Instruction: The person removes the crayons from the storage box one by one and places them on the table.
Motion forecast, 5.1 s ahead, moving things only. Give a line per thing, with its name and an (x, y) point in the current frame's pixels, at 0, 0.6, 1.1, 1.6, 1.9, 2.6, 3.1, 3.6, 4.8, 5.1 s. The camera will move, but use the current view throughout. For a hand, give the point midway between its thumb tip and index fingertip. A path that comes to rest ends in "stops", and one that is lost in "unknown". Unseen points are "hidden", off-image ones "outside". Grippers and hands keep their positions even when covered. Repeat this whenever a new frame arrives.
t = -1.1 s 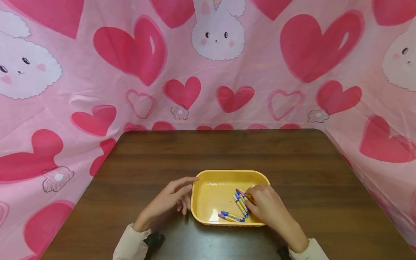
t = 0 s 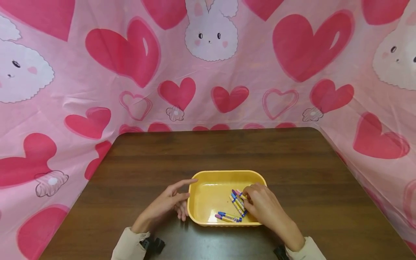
pink crayon: (244, 196) (250, 190) (265, 182) (276, 185) (274, 190) (275, 198) stops
right hand: (246, 202) (250, 195) (268, 187) (277, 186) (276, 194) (278, 199) (280, 195) (274, 189) (232, 213) (229, 219)

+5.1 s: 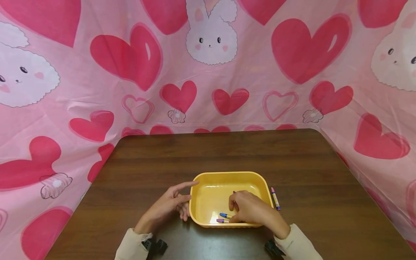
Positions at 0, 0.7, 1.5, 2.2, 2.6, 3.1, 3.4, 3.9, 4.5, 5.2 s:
blue crayon: (229, 217) (230, 210) (230, 200) (237, 192) (242, 190) (251, 187) (262, 181) (274, 179) (282, 191) (281, 197)
right hand: (231, 219) (233, 216) (230, 204) (235, 196) (242, 193) (250, 190) (260, 184) (274, 181) (281, 194) (281, 199)

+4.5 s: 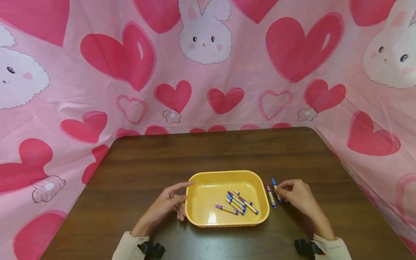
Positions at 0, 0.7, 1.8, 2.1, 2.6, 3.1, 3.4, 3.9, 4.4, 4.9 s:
right hand: (277, 193) (276, 198) (277, 199) (277, 198) (280, 192) (275, 185) (262, 185) (240, 190) (225, 206) (228, 215)

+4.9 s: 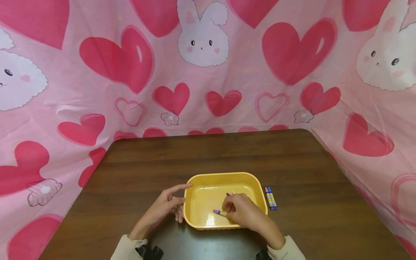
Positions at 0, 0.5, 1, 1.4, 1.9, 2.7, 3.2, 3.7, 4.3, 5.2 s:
light purple crayon: (224, 214) (223, 218) (224, 219) (225, 224) (222, 211) (226, 199) (239, 195) (252, 190) (264, 187) (277, 189)
right hand: (227, 216) (229, 222) (230, 220) (228, 226) (222, 215) (227, 203) (240, 200) (250, 193) (264, 191) (278, 190)

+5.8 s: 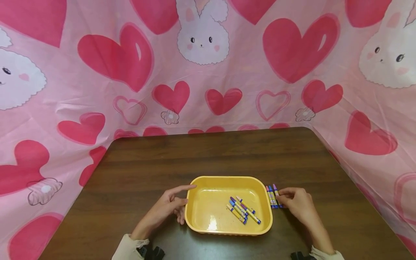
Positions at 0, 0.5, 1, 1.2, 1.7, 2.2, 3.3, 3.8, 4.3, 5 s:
pale peach crayon: (246, 205) (246, 205) (246, 205) (246, 205) (246, 205) (246, 205) (244, 204) (243, 206) (244, 205) (243, 190)
right hand: (279, 198) (278, 199) (278, 199) (279, 196) (267, 187) (243, 195) (248, 206) (248, 209) (248, 208) (243, 192)

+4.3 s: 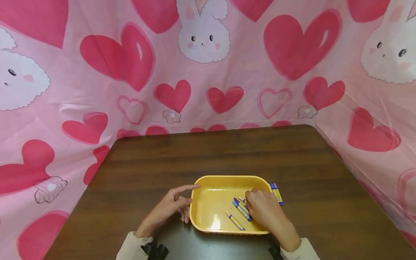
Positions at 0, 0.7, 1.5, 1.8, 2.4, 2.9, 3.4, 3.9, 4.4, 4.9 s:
pale peach crayon: (246, 202) (245, 188) (257, 179) (273, 176) (283, 189) (282, 192) stops
yellow plastic storage box: (233, 204) (230, 203) (228, 201) stops
right hand: (250, 205) (245, 190) (259, 178) (275, 176) (283, 188) (283, 192) (283, 194) (288, 193) stops

